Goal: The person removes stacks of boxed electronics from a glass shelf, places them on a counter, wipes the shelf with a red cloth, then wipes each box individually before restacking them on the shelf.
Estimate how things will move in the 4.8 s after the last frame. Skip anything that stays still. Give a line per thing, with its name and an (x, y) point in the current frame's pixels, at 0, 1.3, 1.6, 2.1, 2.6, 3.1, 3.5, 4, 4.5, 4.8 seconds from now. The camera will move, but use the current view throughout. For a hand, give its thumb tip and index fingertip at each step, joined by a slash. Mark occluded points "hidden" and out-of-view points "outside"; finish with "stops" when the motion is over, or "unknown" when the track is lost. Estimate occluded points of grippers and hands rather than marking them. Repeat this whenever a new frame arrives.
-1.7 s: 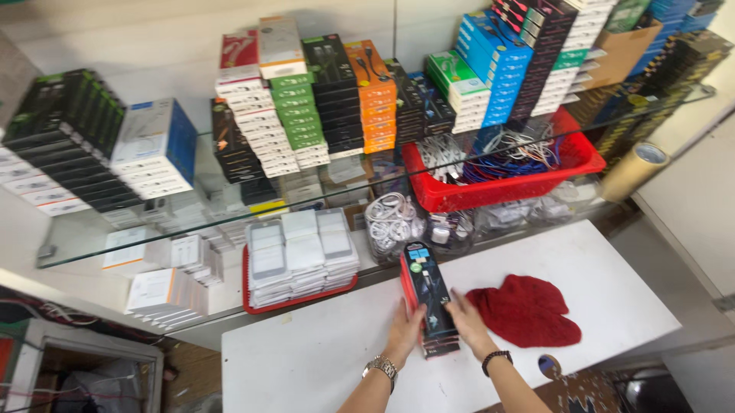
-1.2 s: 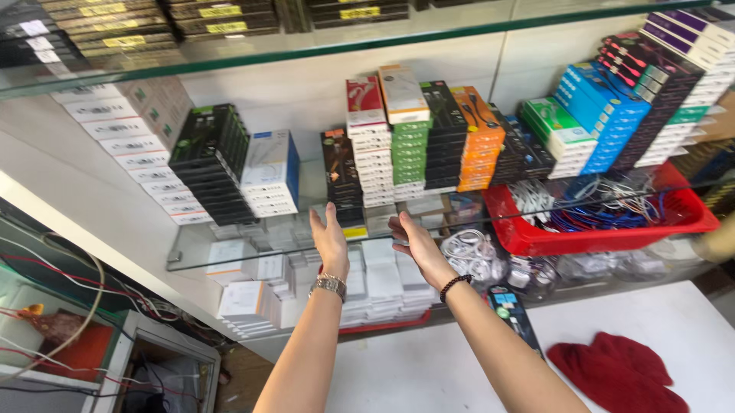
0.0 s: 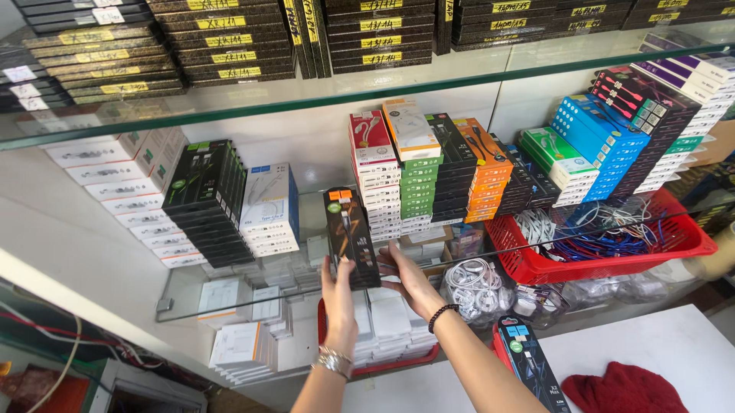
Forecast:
stack of black cable boxes with blue labels: (529, 367) (521, 376) (509, 334) stops
stack of black cable boxes with orange labels: (350, 237) (494, 388) (487, 376) stops
stack of white and blue cable boxes: (271, 208) (271, 208) (271, 208) (271, 208) (266, 200) (281, 197) (283, 199) (284, 187) (328, 219) (351, 260)
left hand: (349, 262)/(327, 256) (487, 377)/(463, 369) (417, 328)/(398, 314) (272, 238)/(255, 239) (272, 229)/(264, 228) (275, 227)/(269, 233) (272, 220)/(276, 233) (269, 204)/(279, 209) (318, 246)/(311, 241) (355, 304)/(332, 287)
right hand: (393, 244)/(378, 251) (528, 363)/(529, 362) (494, 298)/(489, 289) (349, 234)/(349, 235) (297, 211)/(305, 216) (313, 198)/(313, 211) (314, 206)/(318, 216) (306, 203)/(308, 209) (354, 241)/(348, 242) (385, 294)/(379, 276)

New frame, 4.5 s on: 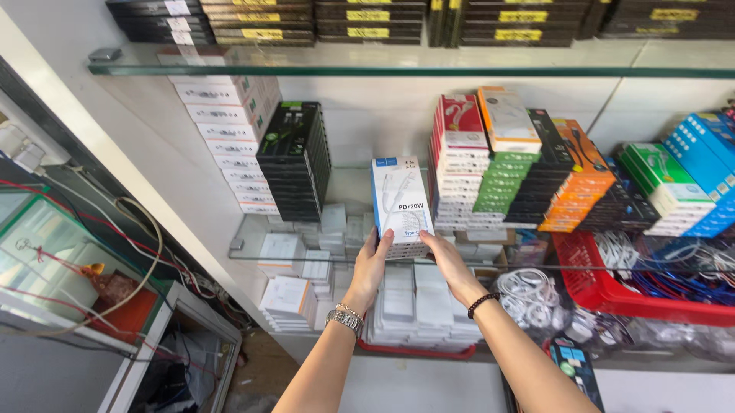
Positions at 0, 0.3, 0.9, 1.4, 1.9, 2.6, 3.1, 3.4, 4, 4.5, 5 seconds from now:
stack of white and blue cable boxes: (402, 206) (420, 252) (490, 372) (465, 376) (476, 373) stops
stack of black and green cable boxes: (295, 158) (295, 158) (295, 158) (295, 158) (295, 158) (295, 158) (298, 151) (301, 151) (320, 153) (375, 182) (440, 266)
left hand: (390, 231)/(379, 224) (418, 296)/(393, 274) outside/(459, 377) outside/(452, 390) (447, 337)/(432, 316) (316, 233)/(290, 220) (284, 209)/(266, 201) (295, 203)/(274, 203) (290, 162)/(323, 168) (350, 205)/(372, 205) (401, 304)/(401, 284)
right hand: (424, 233)/(414, 233) (450, 293)/(443, 273) (511, 411)/(495, 393) (479, 404)/(475, 401) (469, 320)/(473, 330) (354, 221)/(352, 218) (323, 186)/(325, 190) (331, 178)/(326, 183) (353, 155)/(339, 168) (410, 205)/(390, 210) (469, 303)/(439, 303)

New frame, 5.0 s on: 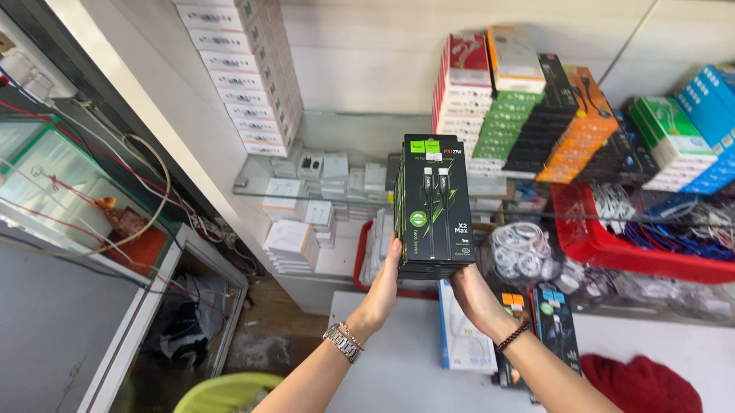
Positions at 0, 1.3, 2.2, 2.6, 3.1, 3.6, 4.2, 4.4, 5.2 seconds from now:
stack of black cable boxes with blue labels: (557, 330) (550, 341) (588, 328) stops
stack of black and green cable boxes: (434, 206) (434, 313) (477, 293) stops
tall stack of white and orange charger boxes: (235, 52) (235, 52) (235, 52) (235, 52) (235, 52) (269, 54) (311, 74) (309, 75) (417, 235)
short stack of white and orange charger boxes: (266, 128) (266, 128) (266, 128) (266, 128) (280, 138) (297, 139) (283, 105) stops
left hand: (395, 242)/(397, 229) (394, 288)/(419, 304) (350, 203)/(338, 194) (267, 157)/(247, 150) (272, 148)/(254, 139) (258, 99)/(252, 83) (261, 71)/(290, 105) (266, 74)/(302, 80) (369, 274)/(376, 252)
right hand: (461, 251)/(433, 251) (559, 307)/(565, 313) (519, 209)/(505, 207) (367, 158)/(356, 168) (338, 147)/(332, 160) (316, 94)/(315, 82) (350, 68)/(337, 81) (344, 68)/(339, 79) (448, 289)/(437, 264)

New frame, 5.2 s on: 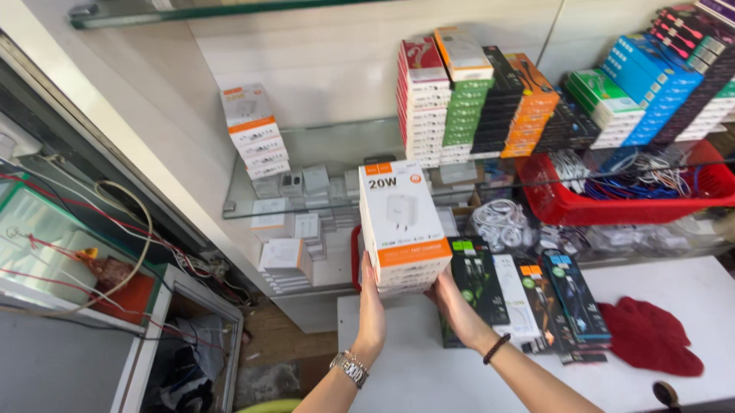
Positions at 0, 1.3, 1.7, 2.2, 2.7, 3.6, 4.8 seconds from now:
tall stack of white and orange charger boxes: (403, 226) (418, 294) (415, 289) stops
short stack of white and orange charger boxes: (255, 131) (255, 131) (255, 131) (255, 131) (262, 136) (294, 135) (351, 318)
left hand: (366, 270)/(368, 250) (400, 273)/(382, 272) (344, 239)/(340, 236) (246, 152)/(236, 171) (244, 146)/(261, 149) (272, 157)/(292, 157) (330, 315)/(349, 313)
right hand: (441, 268)/(427, 249) (426, 293)/(430, 272) (407, 238)/(412, 236) (333, 168)/(335, 173) (287, 163)/(291, 155) (327, 158)/(324, 150) (376, 330)/(370, 326)

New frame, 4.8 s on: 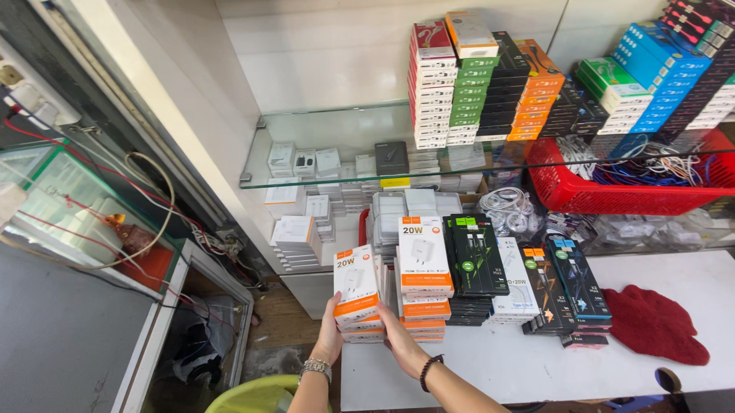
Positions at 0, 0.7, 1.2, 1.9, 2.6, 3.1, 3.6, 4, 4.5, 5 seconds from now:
short stack of white and orange charger boxes: (357, 293) (374, 284) stops
stack of red and white cable boxes: (432, 84) (432, 84) (432, 84) (410, 95) (414, 108) (476, 150) (621, 210) (629, 263) (601, 281) (628, 279)
left hand: (337, 289)/(356, 291) (399, 206)/(383, 187) (415, 147)/(404, 138) (373, 121)/(387, 144) (391, 127)/(416, 132) (451, 175)/(454, 169) (573, 239)/(568, 231) (589, 286)/(590, 284) (571, 301)/(572, 309) (609, 278)/(575, 288)
right hand: (381, 304)/(376, 304) (463, 219)/(451, 228) (449, 159)/(442, 155) (435, 150)/(430, 159) (434, 129)/(414, 140) (487, 172)/(460, 183) (628, 236)/(586, 239) (629, 299)/(596, 295) (611, 314)/(577, 309) (605, 319)/(600, 301)

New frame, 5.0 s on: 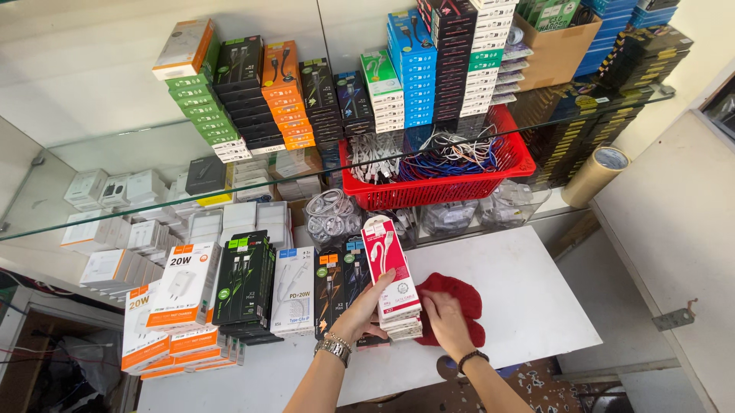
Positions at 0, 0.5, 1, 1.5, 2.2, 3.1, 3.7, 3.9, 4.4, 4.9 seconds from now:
stack of red and white cable boxes: (390, 275) (394, 279) (404, 276) (399, 256) stops
red cloth: (452, 307) (428, 298) (441, 232) (317, 274) stops
stack of green boxes topped by a white and orange box: (200, 91) (200, 91) (200, 91) (200, 91) (200, 91) (201, 91) (178, 80) (166, 92) (212, 130) (410, 143)
left hand: (389, 273)/(389, 281) (397, 278)/(383, 276) (410, 276)/(386, 274) (279, 236)/(286, 264) (215, 145)/(243, 149) (199, 129)/(237, 144) (203, 118)/(237, 118) (196, 139)/(231, 136) (243, 179)/(253, 177) (391, 186)/(390, 179)
right hand: (419, 306)/(424, 287) (411, 290)/(414, 276) (447, 223)/(451, 204) (313, 259)/(323, 232) (273, 159)/(274, 153) (273, 141)/(270, 149) (250, 125)/(256, 125) (249, 140)/(243, 144) (307, 168)/(293, 171) (457, 185)/(435, 181)

